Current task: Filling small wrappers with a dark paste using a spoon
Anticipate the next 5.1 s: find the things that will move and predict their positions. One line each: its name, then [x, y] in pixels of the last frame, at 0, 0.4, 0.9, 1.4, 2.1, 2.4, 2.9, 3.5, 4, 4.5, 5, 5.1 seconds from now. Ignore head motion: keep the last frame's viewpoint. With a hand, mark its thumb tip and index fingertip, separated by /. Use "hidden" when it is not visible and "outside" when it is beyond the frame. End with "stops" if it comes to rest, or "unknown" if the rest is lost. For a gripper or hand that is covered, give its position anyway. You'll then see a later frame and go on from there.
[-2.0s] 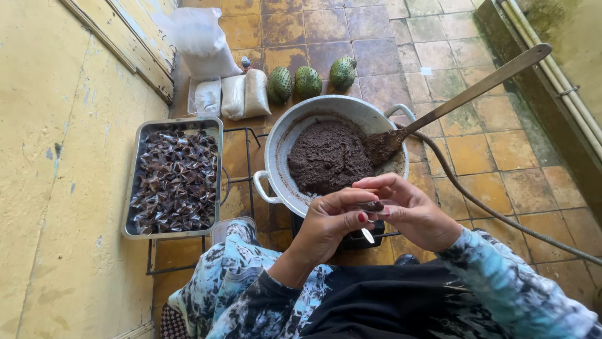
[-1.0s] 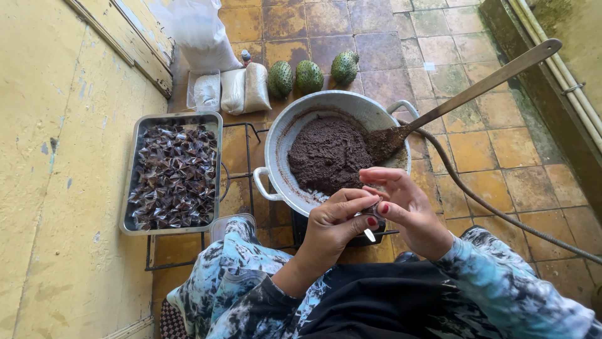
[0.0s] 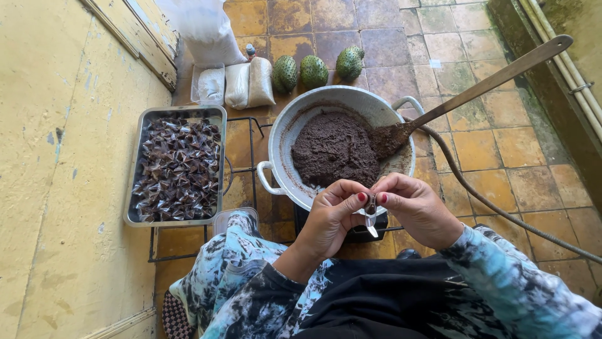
small clear plastic paste wrapper: [370, 202] [366, 191] [367, 189] [370, 189] [373, 192] [372, 188] [370, 189] [370, 187] [371, 190] [374, 190] [274, 177] [226, 166]
left hand: [364, 194]/[368, 191] [357, 186]/[358, 181] [358, 187]/[359, 178] [364, 190]/[364, 180] [365, 185]/[368, 174] [364, 188]/[363, 175] [364, 188]/[362, 179] [366, 189]/[364, 178] [366, 190]/[366, 182] [368, 189]/[368, 183] [269, 171]/[277, 166] [212, 165]/[224, 159]
right hand: [378, 195]/[375, 195] [377, 200]/[373, 178] [373, 194]/[370, 178] [374, 191]/[373, 179] [378, 183]/[362, 174] [381, 182]/[374, 179] [376, 185]/[372, 182] [377, 187]/[377, 180] [372, 188]/[371, 183] [382, 188]/[379, 182] [408, 199]/[394, 187] [410, 200]/[395, 191]

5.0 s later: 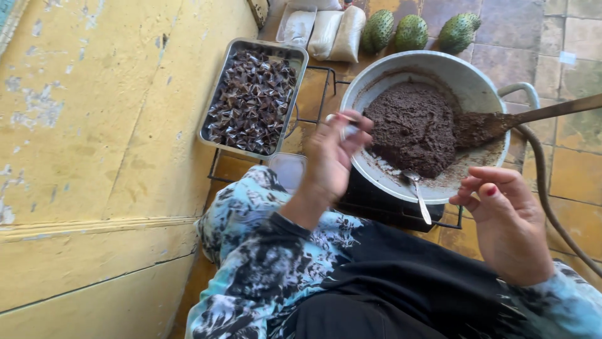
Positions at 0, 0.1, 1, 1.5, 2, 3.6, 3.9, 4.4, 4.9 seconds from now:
small clear plastic paste wrapper: [346, 127] [301, 105] hidden hidden hidden hidden hidden hidden hidden
small square plastic container: [288, 170] [288, 171] [289, 173] [302, 172] [331, 184] stops
left hand: [343, 120]/[353, 117] [288, 101]/[300, 98] [269, 171]/[267, 169] [277, 169]/[280, 168] [308, 178]/[311, 172] [222, 149]/[216, 156] [271, 210]/[259, 202] [321, 171]/[321, 170] [263, 156]/[241, 158]
right hand: [489, 189]/[476, 174] [491, 191]/[475, 178] [402, 289]/[388, 265] [408, 286]/[396, 263] [409, 287]/[396, 264] [590, 264]/[601, 276] [549, 276]/[555, 278] [376, 265]/[378, 266] [356, 255]/[358, 256]

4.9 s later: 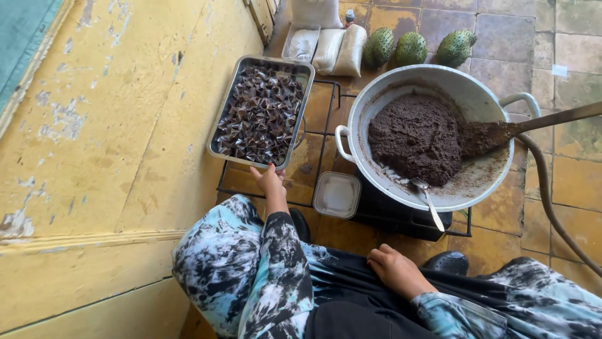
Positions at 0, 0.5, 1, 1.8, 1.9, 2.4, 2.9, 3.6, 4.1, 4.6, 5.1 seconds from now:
small clear plastic paste wrapper: hidden hidden hidden hidden hidden hidden hidden [346, 171] [361, 180] [361, 181] [371, 179]
small metal spoon: [429, 202] [429, 202] [429, 202] [429, 202] [429, 202] [429, 202] [429, 202] [424, 197] [429, 180] [414, 174] [412, 176]
metal tray of wrapped sweets: [262, 112] [278, 115] stops
left hand: [273, 166]/[251, 169] [292, 169]/[270, 173] [295, 170]/[272, 172] [330, 181]/[332, 176] [340, 190]/[339, 181] [338, 184]/[335, 186] [330, 174]/[330, 179] [345, 174]/[343, 163] [352, 190]/[361, 179] [359, 183]/[366, 174] [367, 183]/[375, 175]
right hand: [369, 263]/[370, 263] [370, 264]/[370, 262] [371, 265]/[371, 263] [371, 265]/[375, 264] [372, 266]/[374, 263] [374, 265]/[378, 263] [375, 261]/[373, 257] [424, 228]/[432, 205] [430, 187]/[427, 181] [416, 186]/[413, 181] [416, 187]/[415, 184]

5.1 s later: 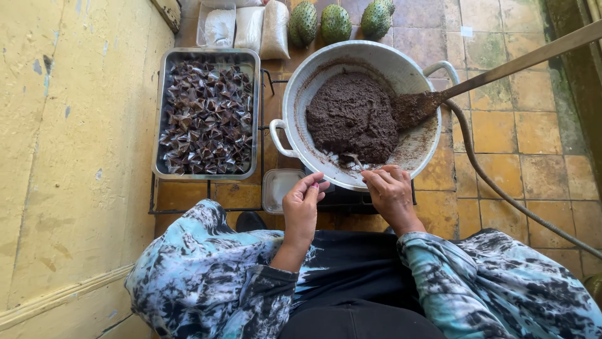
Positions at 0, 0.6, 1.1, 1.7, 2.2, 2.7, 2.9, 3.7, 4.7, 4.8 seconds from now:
small clear plastic paste wrapper: [318, 179] [312, 175] [308, 174] [308, 165] [318, 165] [311, 166] [312, 166] [313, 167] [313, 172] [314, 173]
small metal spoon: [358, 164] [360, 164] [361, 164] [375, 159] [351, 173] [350, 181] [352, 181] [365, 175] [370, 174] [365, 176]
left hand: [315, 184]/[322, 173] [313, 185]/[317, 170] [310, 185]/[310, 168] [309, 180]/[306, 164] [316, 185]/[309, 162] [308, 182]/[299, 161] stops
right hand: [364, 178]/[363, 175] [370, 174]/[369, 170] [375, 175]/[373, 172] [411, 185]/[403, 175] [388, 205]/[384, 192] [373, 212]/[374, 196] [375, 210]/[378, 195] [393, 200]/[393, 186] [400, 201]/[403, 187] [398, 202]/[401, 188]

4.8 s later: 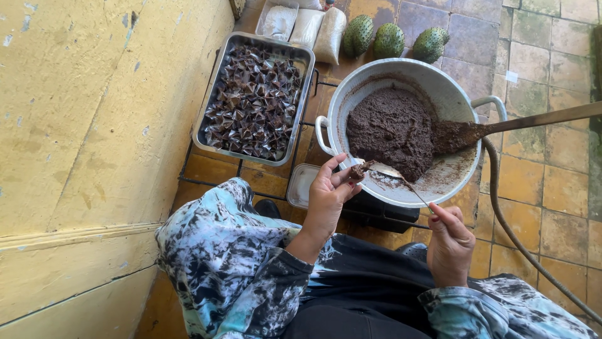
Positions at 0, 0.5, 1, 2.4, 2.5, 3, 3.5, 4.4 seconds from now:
small clear plastic paste wrapper: [355, 171] [359, 177] [377, 199] [384, 203] [384, 203] [399, 212] [405, 223] [400, 212]
small metal spoon: [406, 185] [405, 185] [433, 184] stops
left hand: [354, 181]/[346, 156] [345, 177]/[347, 165] [366, 197]/[370, 189] [390, 208]/[390, 197] [390, 207]/[390, 197] [393, 212]/[394, 201] [397, 220]/[403, 212] [395, 209]/[396, 199]
right hand: [430, 218]/[436, 205] [401, 210]/[412, 200] [387, 210]/[387, 197] [400, 215]/[403, 212] [402, 216]/[403, 211] [414, 220]/[423, 205] [422, 222]/[396, 197] [403, 221]/[412, 210]

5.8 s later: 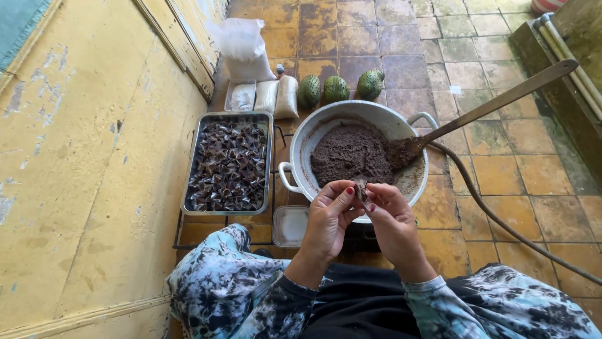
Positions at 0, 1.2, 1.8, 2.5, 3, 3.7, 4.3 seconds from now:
small clear plastic paste wrapper: [361, 192] [366, 201] [372, 204] stops
left hand: [351, 188]/[352, 185] [361, 200]/[362, 194] [366, 204]/[369, 194] [361, 201]/[357, 185] [366, 206]/[366, 198] [369, 209]/[369, 199] [371, 210]/[371, 201]
right hand: [370, 204]/[370, 185] [375, 205]/[376, 196] [381, 207]/[380, 198] [381, 202]/[371, 198] [382, 204]/[380, 203] stops

